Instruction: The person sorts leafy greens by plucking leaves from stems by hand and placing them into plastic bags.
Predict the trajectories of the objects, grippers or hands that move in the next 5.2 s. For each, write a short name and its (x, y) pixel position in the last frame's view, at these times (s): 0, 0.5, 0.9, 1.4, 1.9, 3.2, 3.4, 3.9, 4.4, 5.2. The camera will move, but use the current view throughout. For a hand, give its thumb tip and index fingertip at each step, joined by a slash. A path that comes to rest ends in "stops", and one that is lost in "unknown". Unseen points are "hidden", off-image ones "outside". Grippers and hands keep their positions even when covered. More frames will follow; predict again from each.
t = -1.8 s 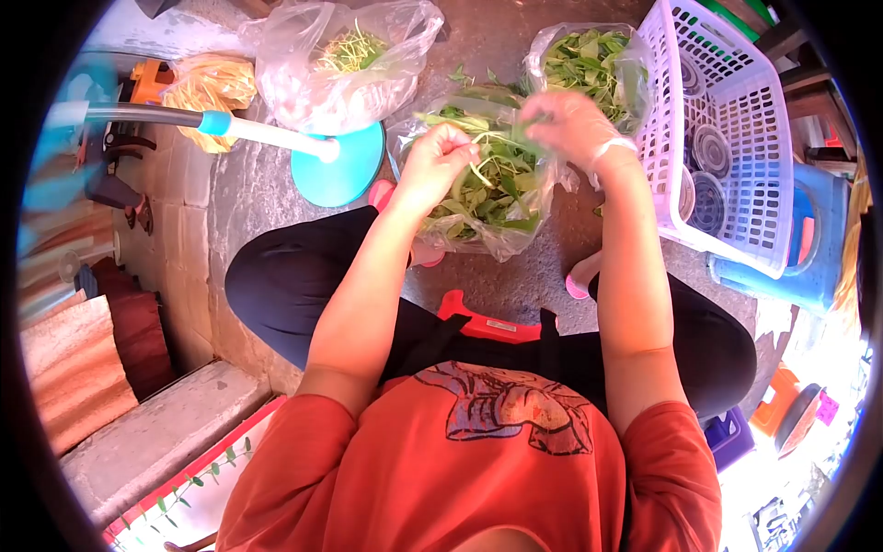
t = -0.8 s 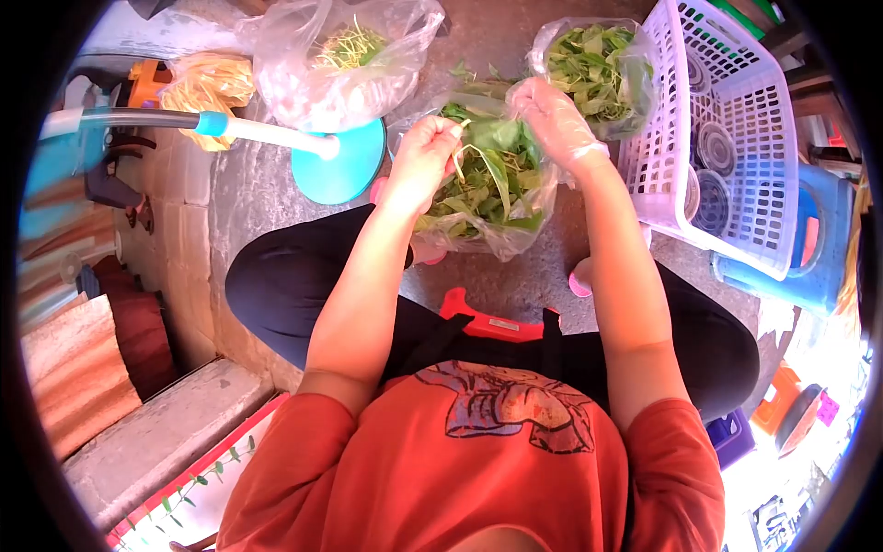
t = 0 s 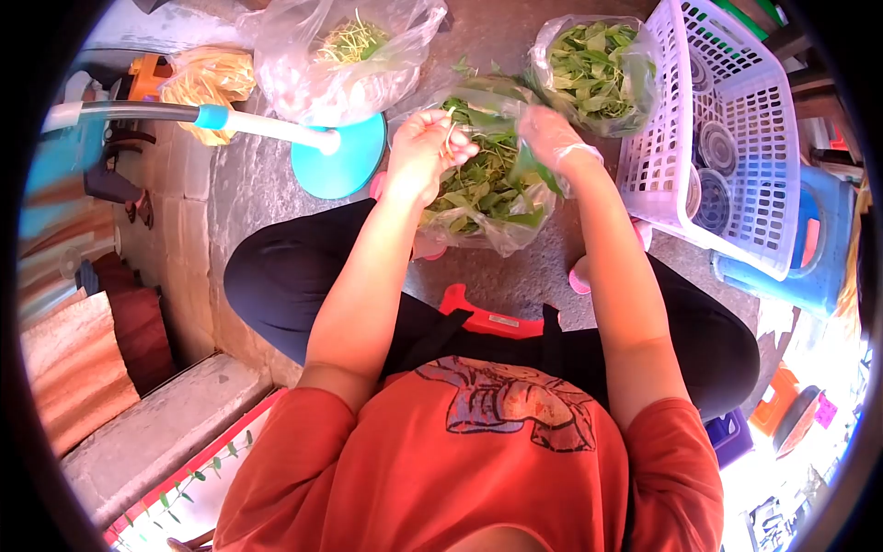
large handful of plucked leaves: (533, 166) (534, 180) (555, 179) (538, 177) (545, 153) (536, 148) (527, 137) (515, 150) (491, 156) (508, 127)
long sprig with broad leaves: hidden hidden hidden hidden hidden (474, 101) (453, 95) (478, 101) (445, 88) (454, 41)
left hand: (448, 122)/(451, 119) (445, 125)/(445, 129) (497, 222)/(493, 212) (483, 138)/(484, 137) (514, 214)/(513, 207) (479, 118)/(480, 122) (465, 109)/(465, 109) (473, 115)/(478, 124) (440, 96)/(448, 104) (475, 50)/(483, 65)
right hand: (522, 122)/(524, 125) (520, 153)/(518, 151) (534, 149)/(526, 134) (499, 146)/(501, 128) (530, 107)/(542, 95) (528, 102)/(508, 93) (528, 90)/(515, 87) (490, 119)/(494, 102) (481, 98)/(494, 93) (529, 79)/(509, 76)

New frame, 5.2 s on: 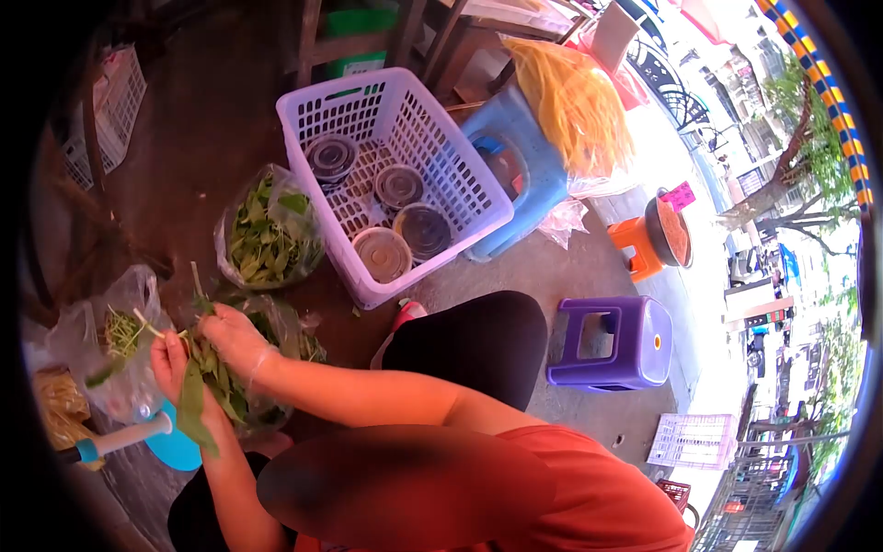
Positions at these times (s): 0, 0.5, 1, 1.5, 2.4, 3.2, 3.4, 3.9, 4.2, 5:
large handful of plucked leaves: (218, 362) (225, 384) (223, 340) (230, 359) (239, 327) (235, 317) (238, 343) (255, 372) (230, 296) (268, 214)
long sprig with broad leaves: (157, 337) (153, 339) (160, 331) (193, 321) (129, 350) hidden hidden hidden hidden hidden
left hand: (169, 334)/(180, 338) (166, 339)/(173, 339) (167, 332)/(173, 341) (199, 335)/(193, 338) (109, 352)/(119, 351) (229, 362)/(218, 363) (220, 357)/(220, 351) (230, 355)/(235, 349) (241, 353)/(241, 341) (231, 348)/(231, 339)
right hand: (204, 323)/(196, 329) (186, 354)/(180, 351) (212, 295)/(216, 295) (200, 325)/(201, 325) (233, 279)/(238, 278) (240, 274)/(242, 268) (226, 308)/(224, 301) (240, 350)/(229, 329) (232, 281)/(231, 266) (274, 197)/(278, 189)

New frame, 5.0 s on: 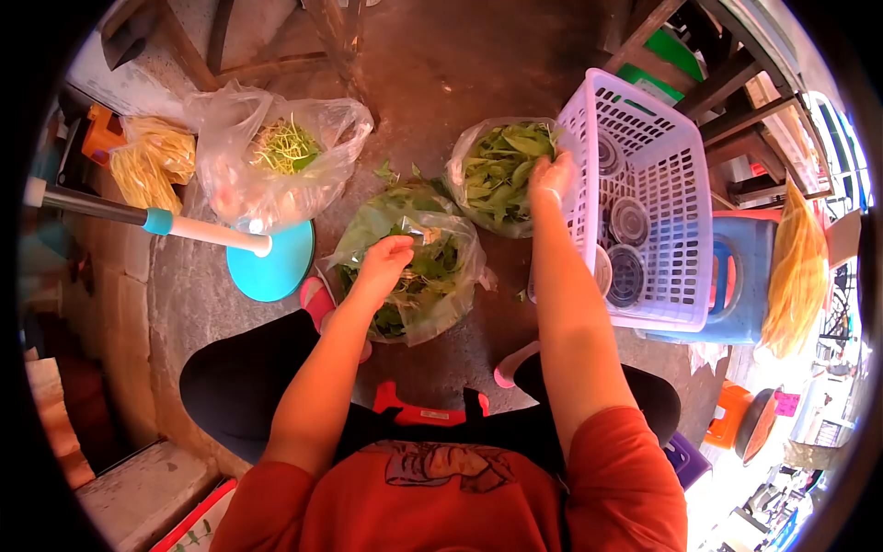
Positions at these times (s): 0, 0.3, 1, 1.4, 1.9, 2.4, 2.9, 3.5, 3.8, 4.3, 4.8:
large handful of plucked leaves: (524, 160) (504, 170) hidden hidden hidden hidden hidden hidden hidden hidden hidden
small leafy sprig: hidden hidden hidden hidden hidden (427, 199) (408, 188) (400, 283) (395, 273) (398, 254) (391, 227)
left hand: (409, 250)/(412, 240) (426, 221)/(424, 207) (412, 230)/(413, 224) (401, 231)/(406, 223) (411, 256)/(409, 250) (398, 241)/(376, 208) (381, 216)/(384, 207) (404, 267)/(411, 272) (404, 250)/(408, 258) (398, 252)/(401, 258) (390, 228)/(395, 228)
right hand: (541, 152)/(547, 146) (515, 184)/(520, 170) (522, 142)/(521, 128) (428, 268)/(449, 266) (449, 240)/(456, 239) (469, 211)/(461, 208) (426, 223)/(427, 219) (415, 262)/(394, 252) (413, 239)/(415, 240) (419, 241)/(421, 237) (393, 259)/(393, 256)

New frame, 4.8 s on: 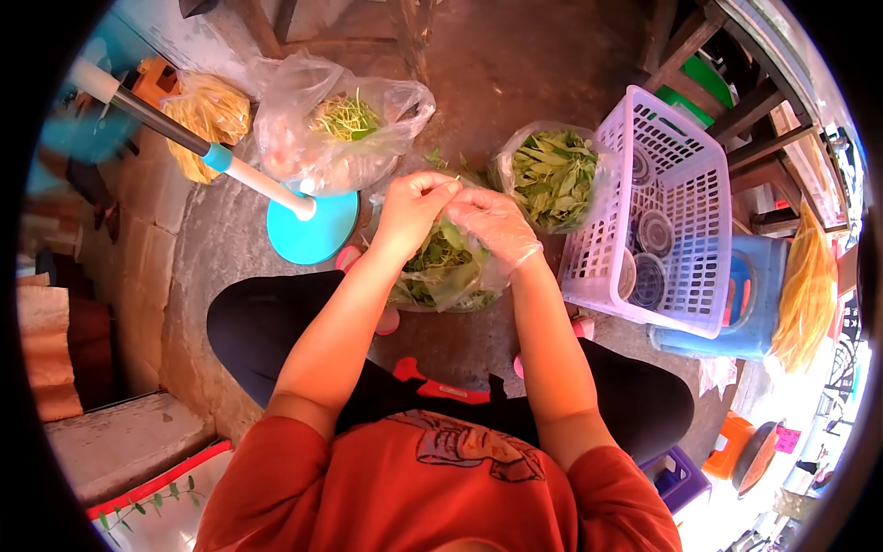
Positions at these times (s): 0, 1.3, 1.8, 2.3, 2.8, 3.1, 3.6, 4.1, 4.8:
large clear plastic bag of leafy sprigs: (444, 251) (451, 245) (451, 237) (457, 238) (457, 240) (448, 244) (439, 235) (448, 246) (448, 246)
slender leafy sprig: hidden hidden hidden hidden hidden hidden hidden (435, 229) (446, 165)
left hand: (453, 185)/(456, 188) (448, 218)/(449, 209) (415, 199)/(422, 162) (448, 176)/(445, 182) (423, 158)/(422, 159) (435, 180)/(432, 167) (462, 308)/(458, 305) (452, 236)/(458, 243) (455, 200)/(456, 209)
right hand: (453, 210)/(452, 211) (547, 155)/(544, 151) (506, 248)/(517, 242) (516, 260)/(520, 234) (498, 303)/(505, 291) (485, 282)/(490, 270) (462, 267)/(476, 260) (477, 263)/(471, 270) (504, 195)/(490, 174)

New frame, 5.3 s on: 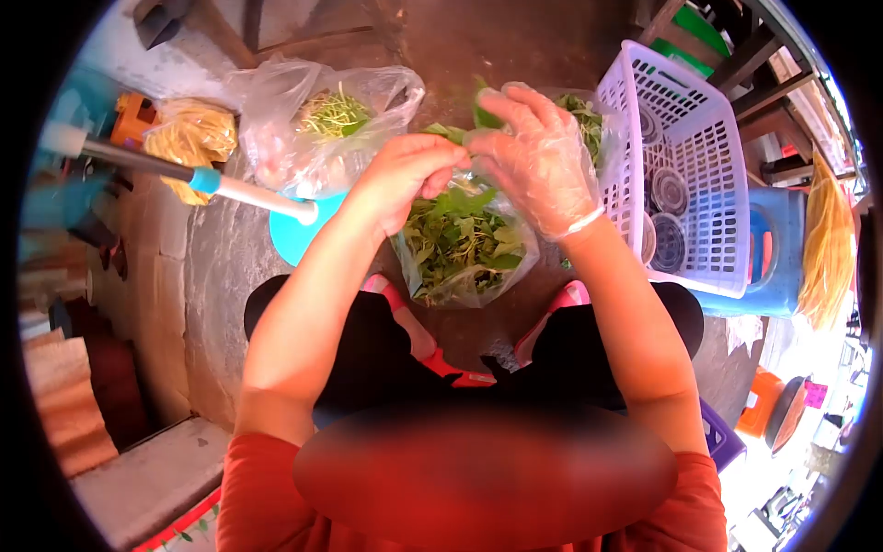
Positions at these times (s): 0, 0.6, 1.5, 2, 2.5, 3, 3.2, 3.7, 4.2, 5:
slender leafy sprig: (464, 135) (456, 144) (432, 158) (350, 117) hidden hidden hidden hidden hidden hidden
left hand: (461, 150)/(463, 162) (451, 156)/(454, 168) (421, 131)/(431, 137) (336, 102)/(345, 105) (310, 91)/(316, 94) (459, 224)/(457, 212) (455, 219)/(449, 217) (459, 235)/(453, 229) (416, 181)/(430, 171) (433, 170)/(429, 164)
right hand: (496, 157)/(488, 143) (481, 131)/(472, 129) (457, 169)/(458, 174) (569, 105)/(568, 100) (585, 79)/(586, 74) (567, 99)/(563, 104) (533, 117)/(531, 122) (574, 112)/(572, 104) (569, 116)/(565, 114) (453, 197)/(464, 208)

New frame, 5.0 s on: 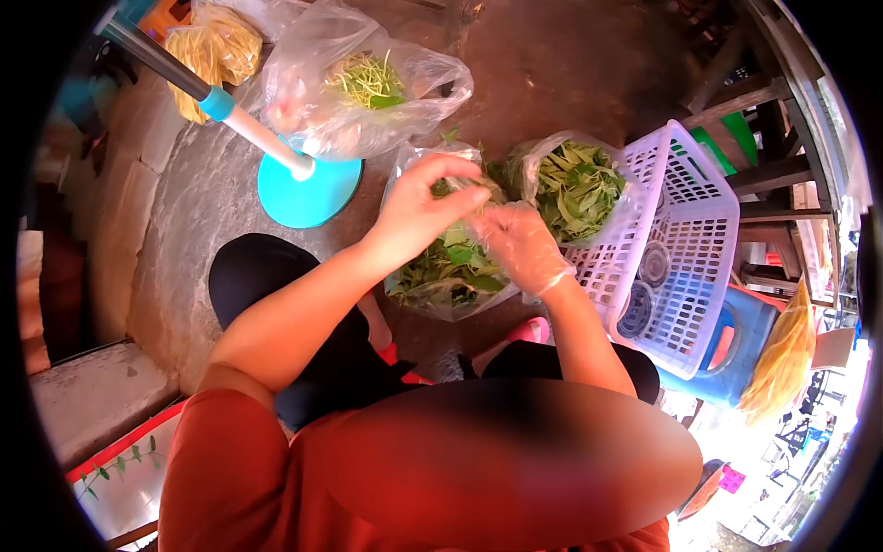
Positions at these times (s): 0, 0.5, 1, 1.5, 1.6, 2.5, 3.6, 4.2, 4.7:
sprig with dark green leaves: (477, 196) (473, 210) (475, 199) (405, 112) (382, 61) hidden hidden hidden hidden
small handful of dark leaves: hidden hidden (476, 235) (529, 203) (546, 198) (698, 222) (692, 216) hidden hidden
branching sprig with a pointed leaf: hidden hidden hidden hidden hidden (487, 231) (492, 224) (458, 179) (467, 194)
left hand: (476, 191)/(471, 180) (468, 177)/(472, 182) (467, 181)/(474, 185) (388, 69)/(394, 70) (374, 44)/(362, 36) (459, 243)/(464, 219) (490, 229)/(495, 220) (460, 169)/(462, 157) (475, 182)/(479, 165)
right hand: (480, 221)/(485, 234) (485, 215)/(469, 214) (480, 211)/(479, 219) (548, 175)/(532, 180) (567, 166)/(552, 172) (735, 189)/(709, 186) (716, 180)/(697, 183) (498, 227)/(505, 216) (523, 181)/(520, 173)

